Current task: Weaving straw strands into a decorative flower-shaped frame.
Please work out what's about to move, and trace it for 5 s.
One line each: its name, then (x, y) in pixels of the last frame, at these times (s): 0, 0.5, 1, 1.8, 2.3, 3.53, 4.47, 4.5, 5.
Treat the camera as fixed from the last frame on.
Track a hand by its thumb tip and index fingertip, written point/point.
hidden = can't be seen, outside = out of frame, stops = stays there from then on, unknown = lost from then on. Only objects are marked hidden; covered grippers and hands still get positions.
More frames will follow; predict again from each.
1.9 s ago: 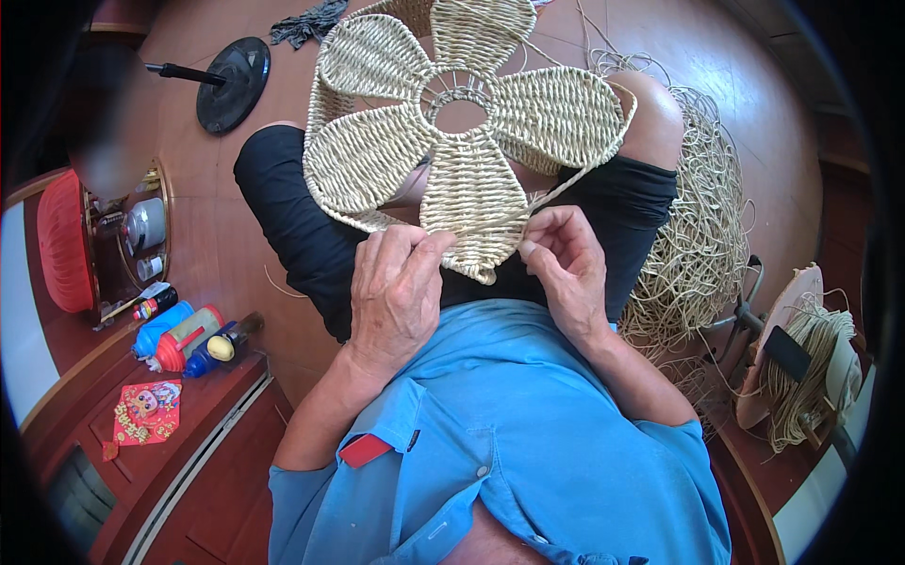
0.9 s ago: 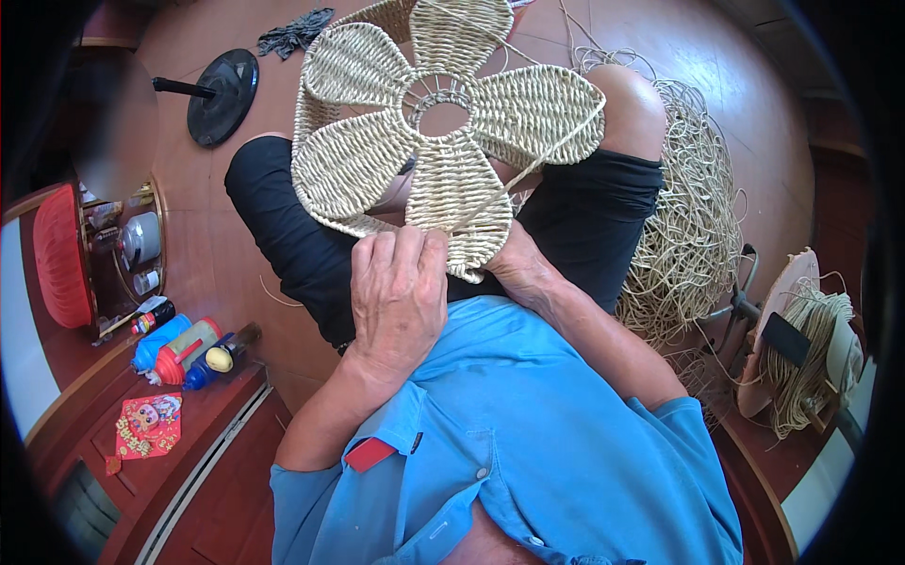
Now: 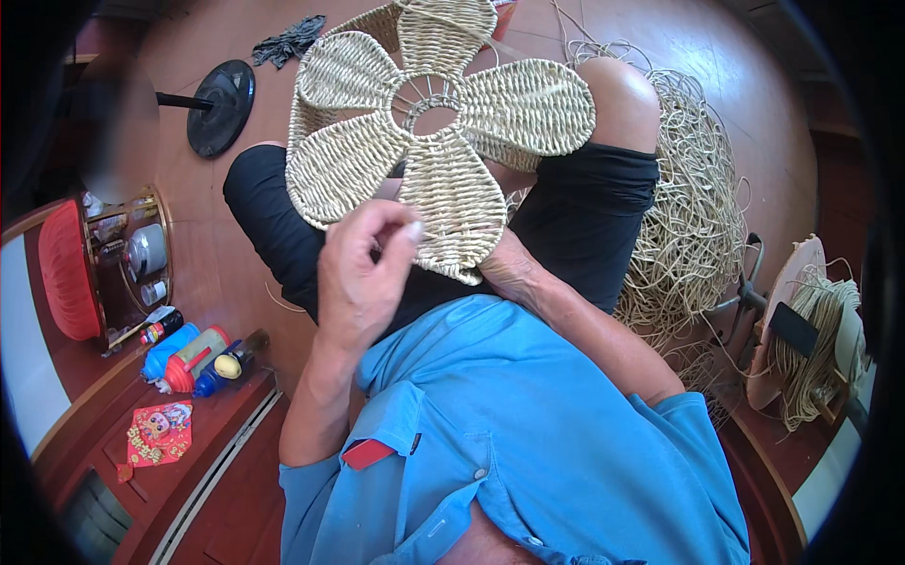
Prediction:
straw weaving strand: (450, 225) (359, 145) (319, 122) (321, 121) (337, 86) (363, 118) (343, 129) stops
left hand: (415, 227)/(414, 220) (407, 233)/(398, 217) (420, 245)/(424, 234) (439, 243)/(439, 233) (447, 241)/(441, 236) (449, 233)/(451, 225) (392, 241)/(392, 230) stops
right hand: (436, 226)/(423, 211) (465, 227)/(438, 206) (468, 237)/(452, 217) (470, 241)/(448, 226) (465, 245)/(450, 235) (470, 233)/(468, 224) (470, 245)/(478, 232) (467, 247)/(474, 233) (471, 246)/(469, 224)

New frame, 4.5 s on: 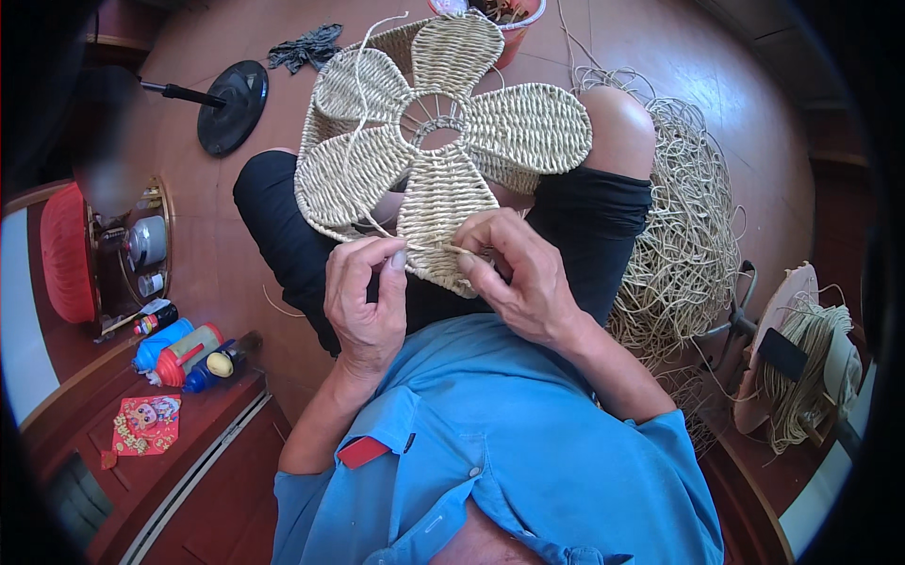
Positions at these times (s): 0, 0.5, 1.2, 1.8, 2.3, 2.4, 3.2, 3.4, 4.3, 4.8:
straw weaving strand: (353, 141) (353, 140) (363, 150) (382, 181) (375, 169) (376, 169) (376, 165) (374, 165) (371, 164) (395, 232)
left hand: (393, 252)/(394, 241) (392, 248)/(392, 238) (398, 254)/(398, 241) (435, 259)/(443, 244) (448, 267)/(469, 246) (447, 270)/(470, 245) (465, 271)/(478, 243) (470, 269)/(479, 241) (446, 256)/(452, 244) (346, 217)/(349, 208)
right hand: (464, 262)/(471, 249) (468, 261)/(467, 240) (492, 241)/(492, 235) (545, 206)/(528, 213) (552, 218)/(536, 229) (551, 217)/(535, 228) (542, 227)/(531, 217) (516, 249)/(516, 221) (495, 241)/(488, 220) (538, 275)/(542, 244)

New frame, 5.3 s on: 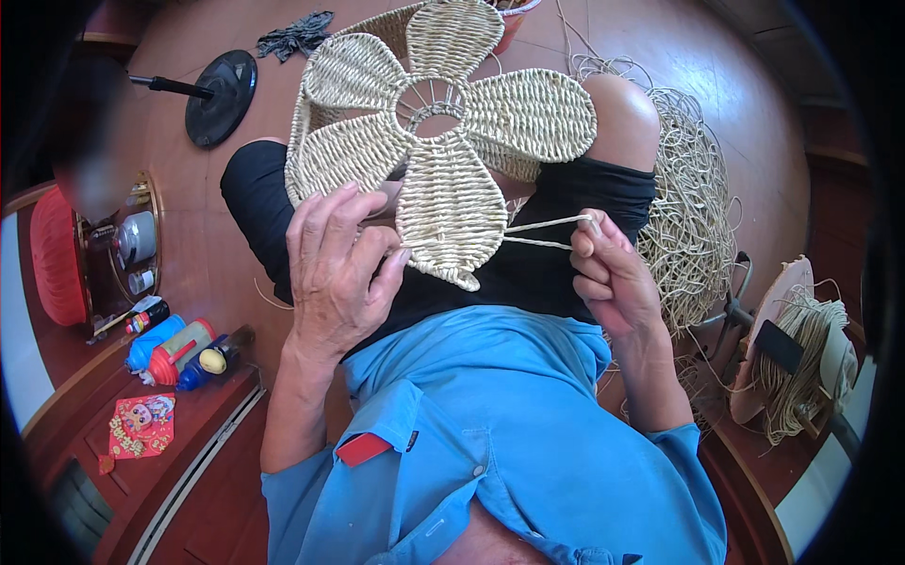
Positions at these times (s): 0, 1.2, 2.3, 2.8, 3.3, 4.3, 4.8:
straw weaving strand: (544, 225) (581, 220) (645, 227) (592, 157) (584, 178) (591, 216) (588, 183)
left hand: (393, 254)/(392, 233) (405, 251)/(404, 220) (501, 247)/(502, 226) (476, 220)/(461, 218) (465, 233)/(452, 231) (454, 249)/(474, 231) (460, 230)/(460, 219)
right hand: (588, 224)/(581, 221) (656, 216)/(655, 202) (764, 207)/(761, 203) (693, 201)/(681, 205) (496, 222)/(494, 200) (496, 229)/(487, 206) (496, 237)/(482, 196)

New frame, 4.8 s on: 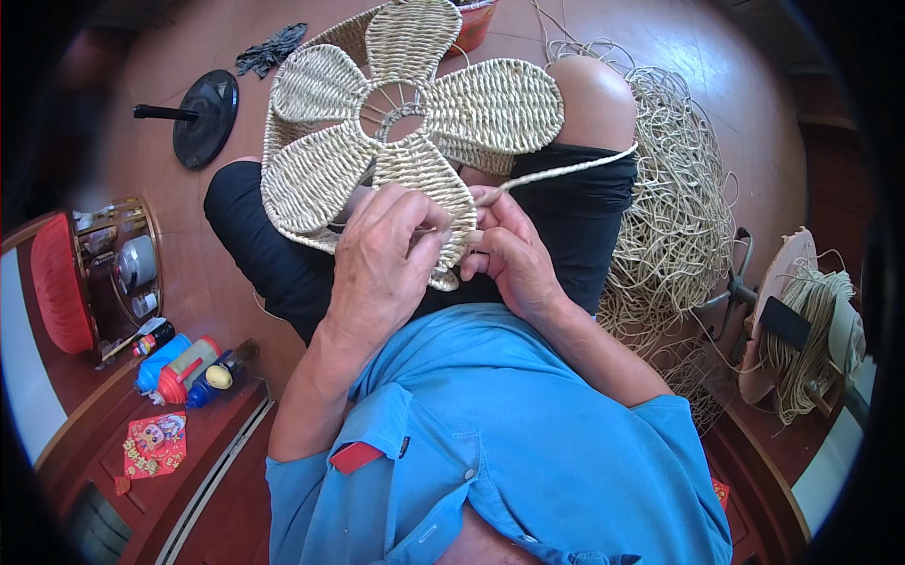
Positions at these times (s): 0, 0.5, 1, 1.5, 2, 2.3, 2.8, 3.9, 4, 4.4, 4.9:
straw weaving strand: (563, 171) (564, 192) (548, 229) (639, 197) (545, 203) (545, 203) (537, 231) (541, 213) stops
left hand: (433, 232)/(432, 221) (444, 233)/(441, 223) (406, 176)/(421, 179) (494, 226)/(479, 221) (445, 231)/(426, 236) (435, 230)/(424, 227) (420, 233)/(418, 222) (349, 216)/(351, 202) (356, 225)/(359, 211) (393, 247)/(397, 235) (413, 260)/(424, 241)
right hand: (473, 236)/(457, 195) (478, 238)/(459, 196) (605, 222)/(602, 206) (787, 179)/(792, 172) (493, 242)/(497, 228) (466, 218)/(471, 203) (465, 224)/(471, 201) (462, 226)/(458, 198) stops

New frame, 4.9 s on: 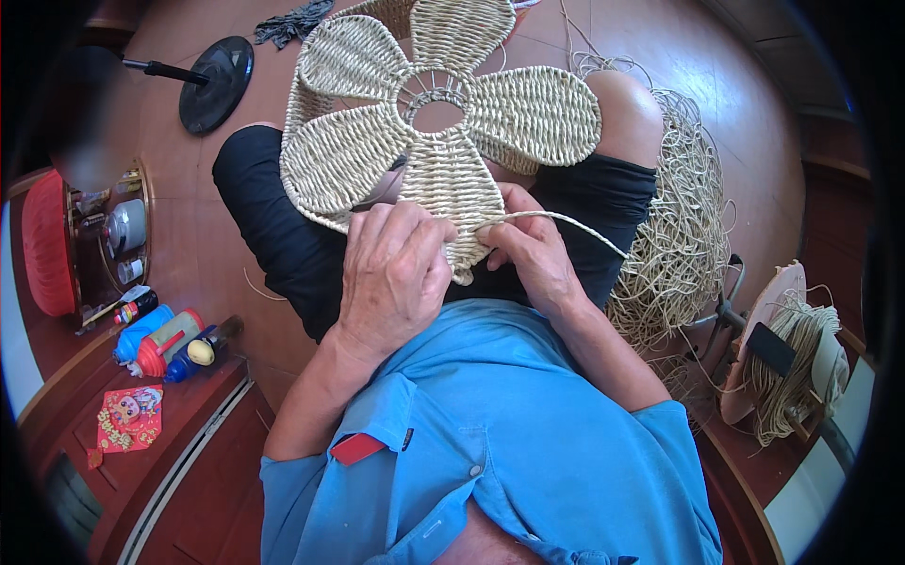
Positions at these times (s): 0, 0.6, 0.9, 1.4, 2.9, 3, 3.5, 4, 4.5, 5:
straw weaving strand: (560, 218) (562, 220) (561, 221) (567, 229) (564, 226) (562, 229) (562, 232) (562, 235) (555, 237) (336, 235)
left hand: (432, 249)/(446, 232) (442, 244)/(446, 233) (441, 240)/(444, 232) (444, 244)/(444, 237) (441, 231)/(440, 227) (430, 233)/(428, 230) (447, 237)/(436, 226) (439, 238)/(429, 230) (449, 233)/(433, 228) (230, 218)/(238, 214)

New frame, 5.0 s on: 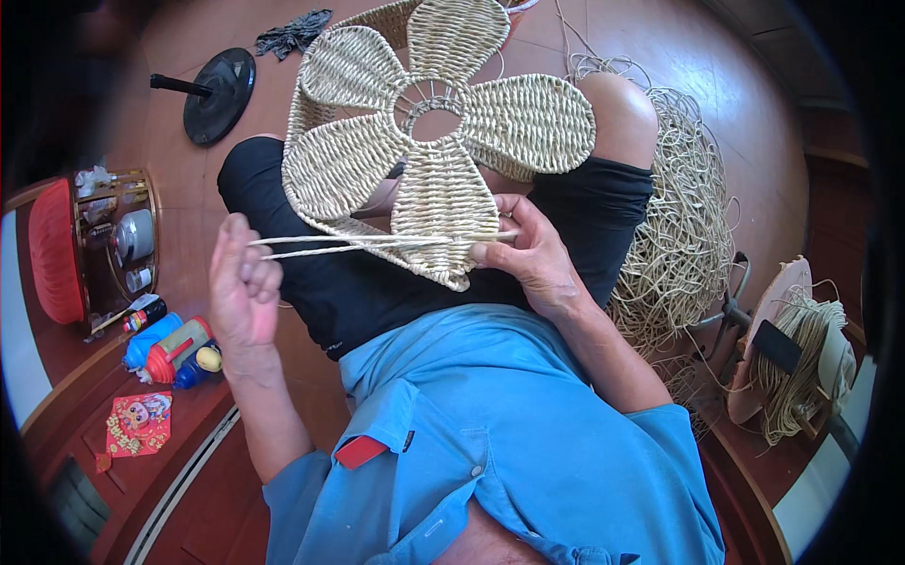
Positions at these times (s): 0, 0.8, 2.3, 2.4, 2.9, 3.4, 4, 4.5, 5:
flower-shaped woven straw frame: (428, 126) (411, 132) (415, 124) (416, 125) (416, 127) (417, 127) (415, 128) (417, 127) (409, 128)
straw weaving strand: (339, 243) (464, 355) (443, 349) (442, 350) (443, 352) (443, 355) (441, 358) (435, 360) (427, 366)
left hand: (237, 228)/(243, 224) (458, 354)/(459, 347) (422, 281)/(412, 251) (423, 280)/(412, 253) (424, 281)/(415, 257) (424, 280)/(416, 256) (400, 265)/(388, 232) (398, 251)/(394, 238) (393, 247)/(392, 227)
right hand: (474, 248)/(479, 209) (479, 270)/(443, 271) (470, 243)/(465, 230) (469, 243)/(461, 231) (456, 257)/(444, 244) (462, 273)/(433, 252) (457, 264)/(439, 252) (456, 263)/(436, 247) (438, 257)/(423, 245)

